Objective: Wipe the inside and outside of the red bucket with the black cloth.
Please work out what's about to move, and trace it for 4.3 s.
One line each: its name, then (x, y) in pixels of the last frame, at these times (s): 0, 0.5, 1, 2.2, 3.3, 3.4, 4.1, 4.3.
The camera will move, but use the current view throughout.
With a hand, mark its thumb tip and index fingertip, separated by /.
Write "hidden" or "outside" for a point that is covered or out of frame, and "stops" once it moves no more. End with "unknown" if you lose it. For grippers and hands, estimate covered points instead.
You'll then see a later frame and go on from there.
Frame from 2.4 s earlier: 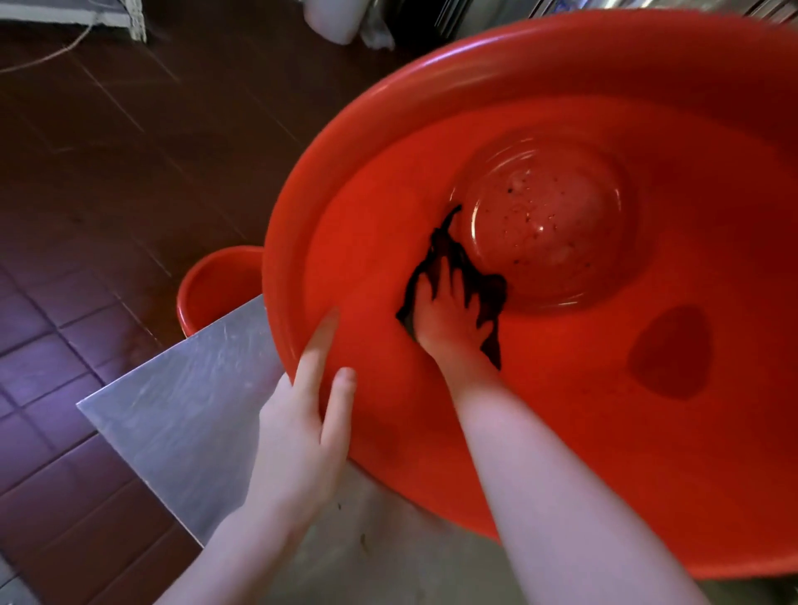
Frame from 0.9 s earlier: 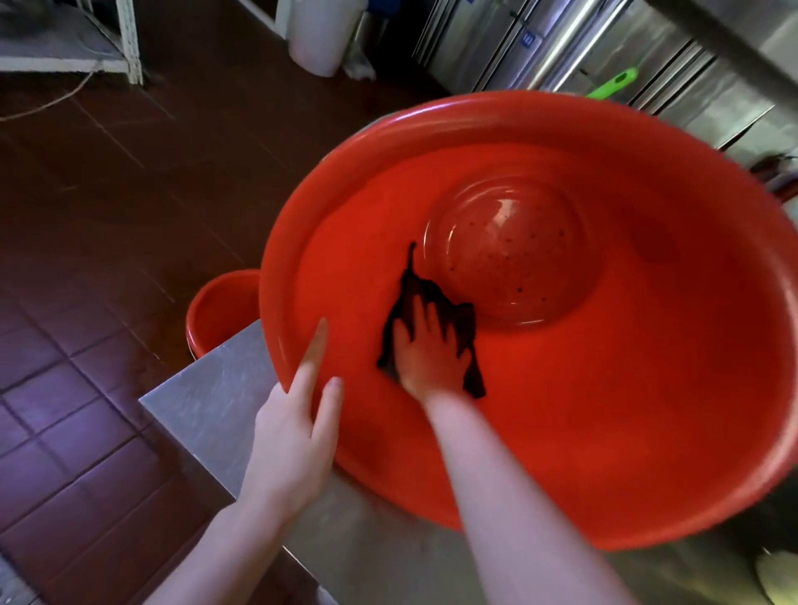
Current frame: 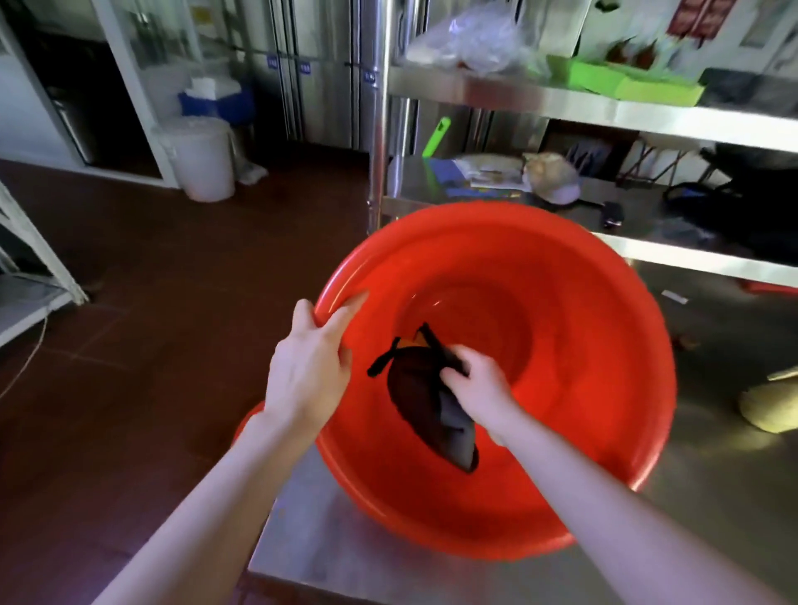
red plastic bucket: (493, 374) (465, 280) (452, 263) (450, 257) stops
black cloth: (430, 397) (418, 288) (400, 316) (390, 308) (384, 296) (381, 272) (388, 333) (377, 327)
left hand: (339, 341)/(362, 284) (354, 251)/(380, 203) (347, 230)/(369, 186) (344, 232)/(362, 189) (347, 232)/(366, 191) stops
right hand: (442, 373)/(432, 357) (419, 305)/(406, 272) (403, 339)/(385, 319) (384, 326)/(369, 312) (381, 309)/(363, 299) (380, 286)/(365, 269) (397, 328)/(387, 322) (389, 324)/(374, 317)

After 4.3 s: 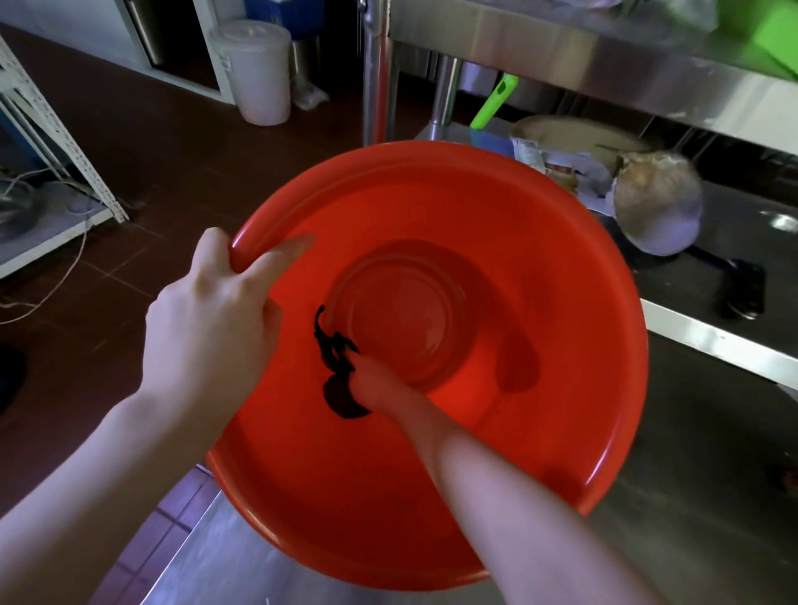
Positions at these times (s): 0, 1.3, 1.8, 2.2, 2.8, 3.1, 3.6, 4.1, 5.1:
red plastic bucket: (428, 358) (435, 362) (440, 359) (438, 365) (441, 363) (439, 363) (431, 344) (429, 358) (308, 532)
black cloth: (342, 374) (471, 347) (355, 402) (477, 355) (347, 400) (364, 294) (354, 342) (432, 333) outside
left hand: (260, 298)/(296, 232) (269, 314)/(308, 242) (272, 314)/(310, 242) (273, 324)/(312, 248) (269, 324)/(306, 251) (265, 326)/(303, 251) (252, 322)/(283, 245) (261, 315)/(291, 236) (230, 514)/(228, 428)
right hand: (356, 377)/(345, 355) (429, 361)/(430, 357) (336, 382)/(340, 387) (438, 363)/(441, 350) (329, 373)/(325, 371) (379, 261)/(380, 249) (347, 382)/(326, 367) (435, 347)/(421, 321) outside

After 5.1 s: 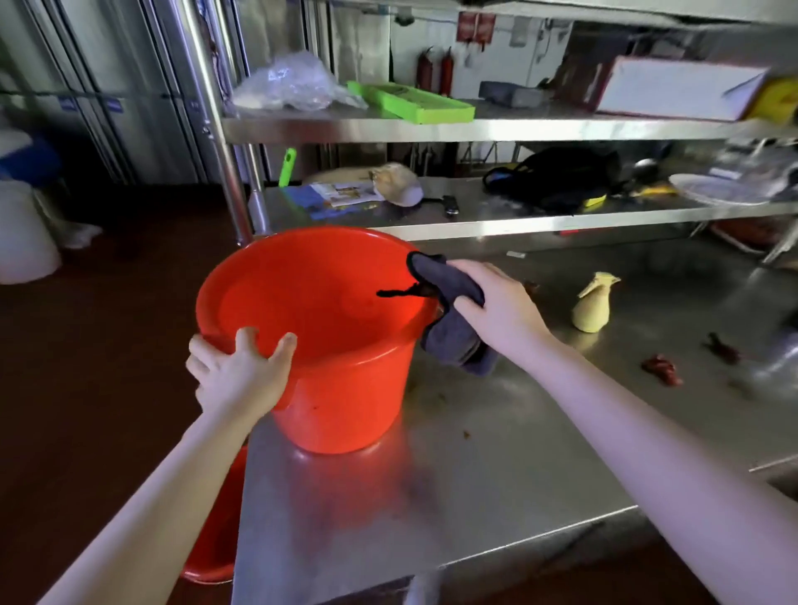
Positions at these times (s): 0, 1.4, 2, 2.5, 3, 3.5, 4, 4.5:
red plastic bucket: (327, 339) (331, 345) (325, 352) (337, 356) (336, 350) (356, 372) (356, 347) (363, 358)
black cloth: (449, 318) (378, 311) (350, 323) (317, 327) (353, 316) (326, 368) (336, 326) (333, 355)
left hand: (291, 334)/(260, 331) (251, 276)/(246, 247) (248, 281)/(245, 258) (258, 306)/(253, 276) (257, 359)/(245, 313) (283, 268)/(265, 249) (288, 330)/(266, 285) (315, 280)/(260, 254)
right hand: (462, 298)/(447, 262) (375, 283)/(369, 267) (338, 304)/(342, 279) (279, 303)/(277, 277) (323, 288)/(324, 269) (308, 368)/(308, 317) (306, 300)/(312, 274) (298, 345)/(303, 302)

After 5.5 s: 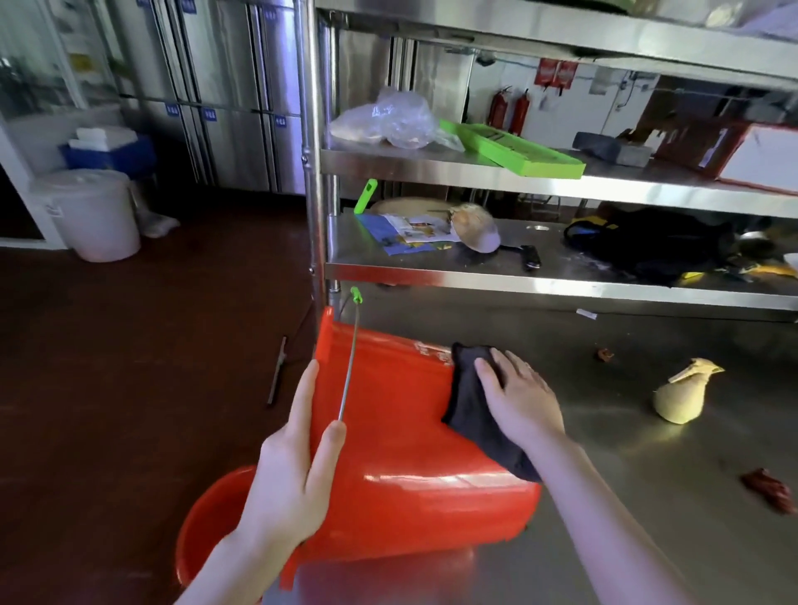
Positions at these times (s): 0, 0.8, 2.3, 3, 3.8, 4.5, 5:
red plastic bucket: (405, 449) (404, 458) (399, 478) (412, 455) (409, 469) (419, 439) (400, 455)
black cloth: (489, 409) (404, 426) (360, 476) (374, 417) (364, 466) (388, 408) (418, 397)
left hand: (334, 418)/(313, 358) (323, 345)/(313, 287) (321, 364)/(301, 297) (314, 455)/(295, 354) (318, 374)/(284, 285) (319, 444)/(340, 367) (311, 512)/(322, 436)
right hand: (483, 363)/(494, 352) (388, 399)/(411, 361) (319, 462)/(339, 398) (340, 393)/(351, 349) (313, 453)/(331, 391) (344, 387)/(353, 342) (384, 361)/(388, 334)

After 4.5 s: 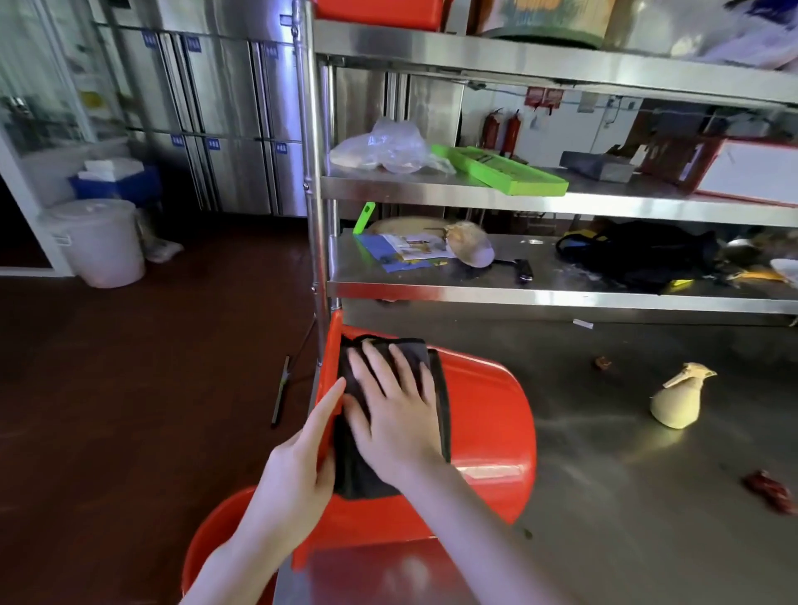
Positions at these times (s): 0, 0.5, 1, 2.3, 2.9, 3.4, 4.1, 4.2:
red plastic bucket: (418, 443) (401, 459) (414, 467) (400, 469) (397, 434) (403, 449) (406, 446) (399, 440)
black cloth: (389, 415) (417, 405) (391, 461) (365, 469) (447, 402) (470, 408) (442, 438) (482, 419)
left hand: (324, 451)/(343, 376) (318, 516)/(327, 442) (345, 384)/(353, 361) (327, 382)/(300, 331) (329, 428)/(311, 373) (278, 593)/(281, 547) (341, 354)/(331, 320) (339, 387)/(329, 341)
right hand: (347, 397)/(354, 354) (384, 371)/(388, 346) (359, 451)/(367, 393) (325, 454)/(337, 398) (420, 366)/(430, 342) (452, 363)/(458, 353) (418, 419)/(436, 377) (466, 379)/(480, 361)

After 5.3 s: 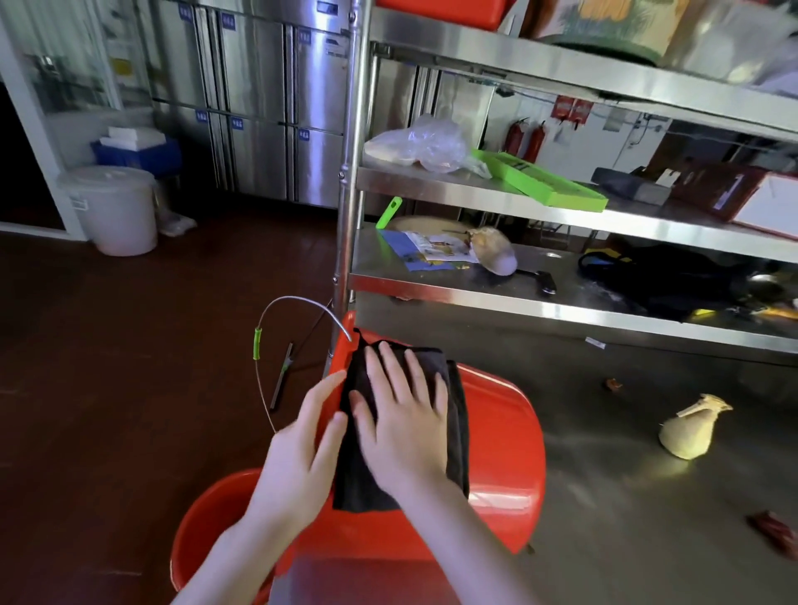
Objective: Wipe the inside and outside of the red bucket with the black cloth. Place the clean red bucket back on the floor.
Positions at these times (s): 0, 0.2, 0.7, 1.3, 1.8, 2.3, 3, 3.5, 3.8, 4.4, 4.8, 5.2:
red plastic bucket: (418, 455) (417, 471) (424, 477) (418, 487) (411, 469) (418, 455) (412, 462) (387, 442) (290, 453) (165, 523) (65, 571) outside
black cloth: (399, 427) (400, 461) (447, 421) (494, 430) (463, 444) (438, 422) (502, 460) (518, 496) (424, 603) stops
left hand: (344, 411)/(346, 363) (368, 344)/(346, 300) (357, 403)/(354, 357) (330, 463)/(336, 404) (343, 402)/(356, 356) (343, 398)/(355, 354) (340, 403)/(344, 361) (341, 374)/(331, 325) (289, 431)/(288, 382) (63, 598)/(58, 506) outside outside
right hand: (357, 394)/(369, 352) (352, 437)/(370, 382) (407, 366)/(416, 351) (473, 371)/(472, 380) (431, 409)/(442, 370) (394, 398)/(397, 355) (465, 452)/(476, 388) (531, 550)/(496, 478) (417, 434)/(428, 401) (284, 436)/(313, 414) (219, 531)/(245, 485) (122, 602)/(137, 545)

